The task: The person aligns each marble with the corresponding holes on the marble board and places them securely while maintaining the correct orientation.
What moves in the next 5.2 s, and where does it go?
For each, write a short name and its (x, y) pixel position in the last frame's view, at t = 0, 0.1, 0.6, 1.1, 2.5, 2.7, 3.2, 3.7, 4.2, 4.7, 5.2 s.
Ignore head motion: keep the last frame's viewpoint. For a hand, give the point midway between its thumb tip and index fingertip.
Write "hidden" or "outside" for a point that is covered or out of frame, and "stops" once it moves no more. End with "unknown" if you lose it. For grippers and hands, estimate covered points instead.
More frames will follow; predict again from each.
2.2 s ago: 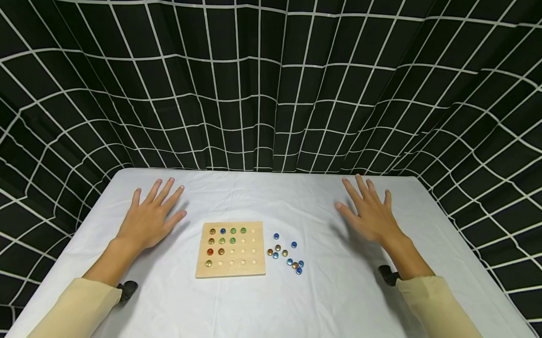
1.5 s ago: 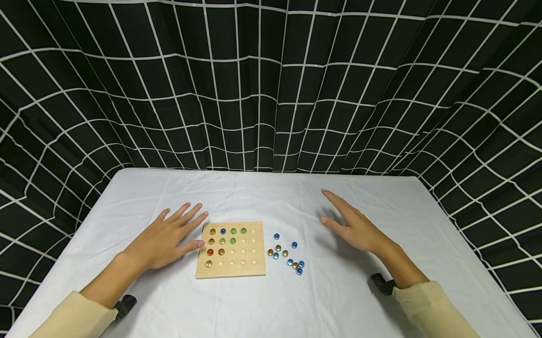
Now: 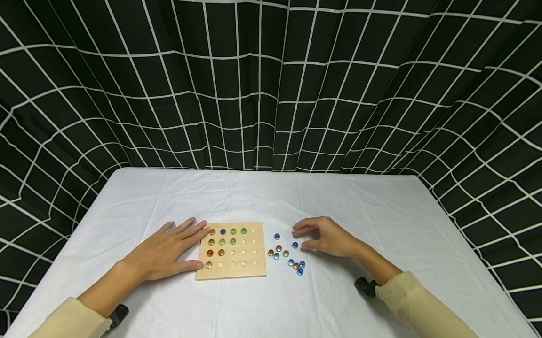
dark blue marble: (295, 245) (295, 245) (295, 245) (294, 244) (258, 252) (256, 255) (255, 261) stops
right hand: (301, 240) (301, 240) (299, 242) (297, 242) (261, 250) (259, 253) (257, 258) (259, 255) (280, 229) (280, 235) (274, 236)

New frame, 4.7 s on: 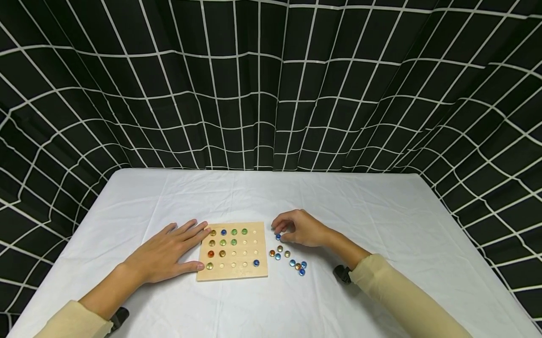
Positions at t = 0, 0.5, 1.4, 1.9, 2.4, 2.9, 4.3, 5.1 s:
dark blue marble: (278, 237) (272, 238) (255, 250) stops
dark blue marble: (303, 264) (303, 264) (303, 264) (303, 264) (303, 264) (303, 264) (280, 240) (257, 240)
right hand: (281, 235) (275, 236) (258, 249) (269, 243) (296, 250) (306, 261) (284, 239) (260, 238)

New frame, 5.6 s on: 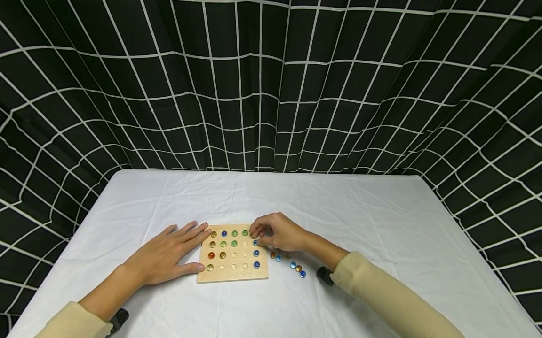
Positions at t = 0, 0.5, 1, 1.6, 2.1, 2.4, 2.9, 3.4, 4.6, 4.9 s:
dark blue marble: (303, 274) (303, 274) (303, 274) (303, 274) (302, 274) (302, 274) (302, 270) (293, 259) (258, 232) (256, 230)
right hand: (259, 240) (277, 237) (296, 256) (305, 268) (305, 270) (304, 271) (304, 268) (297, 255) (262, 229) (259, 229)

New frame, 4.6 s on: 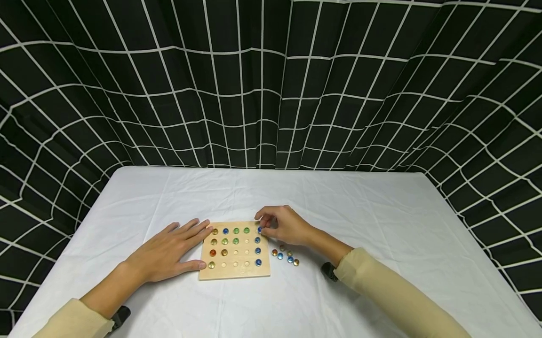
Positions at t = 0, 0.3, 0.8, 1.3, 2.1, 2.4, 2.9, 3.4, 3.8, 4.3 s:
amber marble: (296, 262) (296, 262) (296, 262) (296, 262) (297, 263) (296, 263) (293, 260) (277, 260) (260, 260) (249, 264)
right hand: (263, 227) (260, 226) (262, 226) (288, 234) (300, 260) (299, 261) (295, 259) (279, 257) (263, 259) (251, 262)

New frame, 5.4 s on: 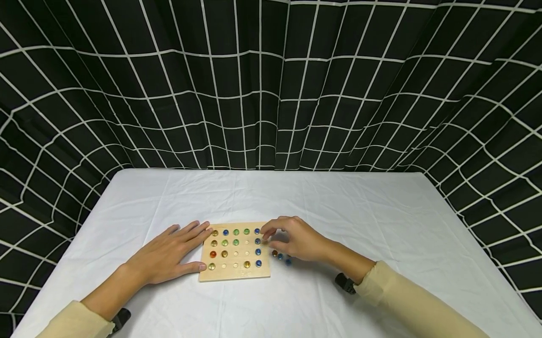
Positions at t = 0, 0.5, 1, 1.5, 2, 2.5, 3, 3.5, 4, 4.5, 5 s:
pale gold marble: (290, 254) (290, 254) (289, 255) (289, 251) (276, 248) (259, 247) (248, 252) stops
right hand: (269, 242) (287, 245) (292, 254) (291, 250) (280, 246) (262, 246) (251, 250) (251, 247) (275, 241) (285, 249) (283, 246)

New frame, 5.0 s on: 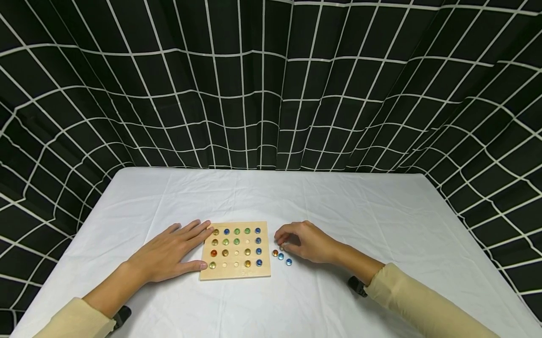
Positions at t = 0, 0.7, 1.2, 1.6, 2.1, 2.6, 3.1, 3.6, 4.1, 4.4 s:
gold marble: (282, 247) (264, 239) (250, 239) stops
right hand: (284, 245) (267, 235) (253, 236) (250, 236) (249, 236) (272, 238) (288, 249) (292, 260) (292, 258) (288, 253)

